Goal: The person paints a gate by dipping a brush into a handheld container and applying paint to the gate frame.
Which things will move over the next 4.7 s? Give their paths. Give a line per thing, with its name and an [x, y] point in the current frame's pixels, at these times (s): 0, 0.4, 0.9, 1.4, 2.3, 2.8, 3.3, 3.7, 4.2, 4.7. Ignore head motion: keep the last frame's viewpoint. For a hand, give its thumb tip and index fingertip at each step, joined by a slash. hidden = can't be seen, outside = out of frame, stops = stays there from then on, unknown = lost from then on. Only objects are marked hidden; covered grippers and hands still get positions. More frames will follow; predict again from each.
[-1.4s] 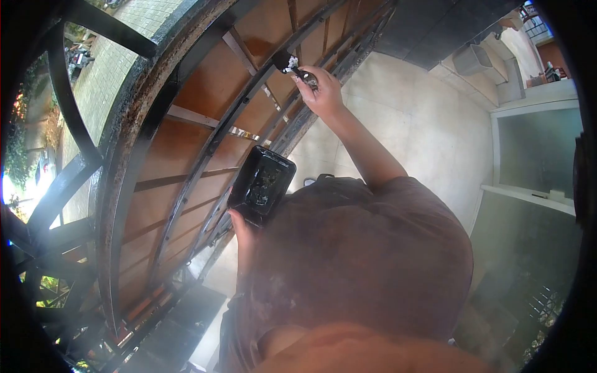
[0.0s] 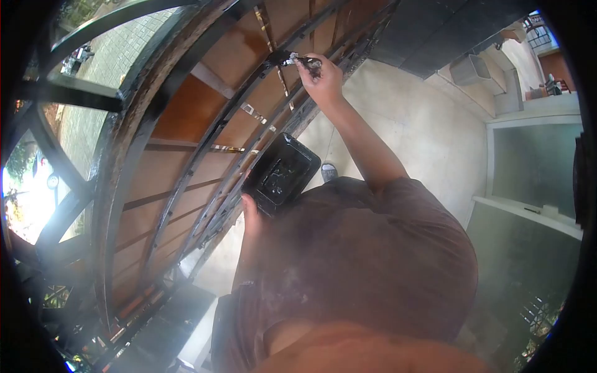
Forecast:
black-bristled paintbrush: [293, 60] [304, 51] [308, 43] [315, 36] [337, 19] [372, 22] [393, 31] [364, 14] [348, 13] [344, 14]
black plastic paint container: [281, 173] [282, 174] [284, 175] [285, 176] [295, 160] [300, 151] [319, 123] [320, 95] [316, 89] [310, 99]
right hand: [298, 64]/[305, 58] [308, 53]/[314, 50] [315, 44]/[321, 42] [321, 36]/[329, 35] [342, 19]/[350, 19] [380, 28]/[381, 26] [403, 40]/[405, 32] [371, 22]/[374, 16] [351, 23]/[357, 19] [344, 25]/[352, 19]

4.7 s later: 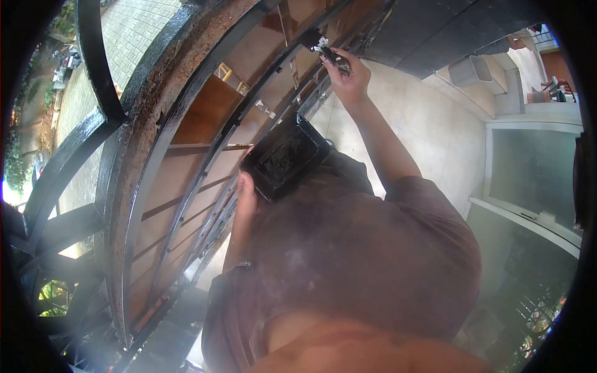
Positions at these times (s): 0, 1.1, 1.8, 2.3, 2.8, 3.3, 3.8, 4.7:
black-bristled paintbrush: [323, 47] [304, 66] [287, 84] [276, 95] [279, 93] [276, 96] [285, 85] [291, 71]
left hand: [242, 170]/[254, 149] [241, 173]/[253, 150] [234, 180]/[246, 156] [235, 183]/[249, 158] [237, 182]/[249, 162] stops
right hand: [324, 61]/[333, 52] [307, 80]/[315, 69] [293, 97]/[298, 84] [285, 108]/[289, 96] [295, 99]/[295, 90] [296, 97]/[294, 89] [300, 86]/[300, 78] [307, 68]/[310, 59]

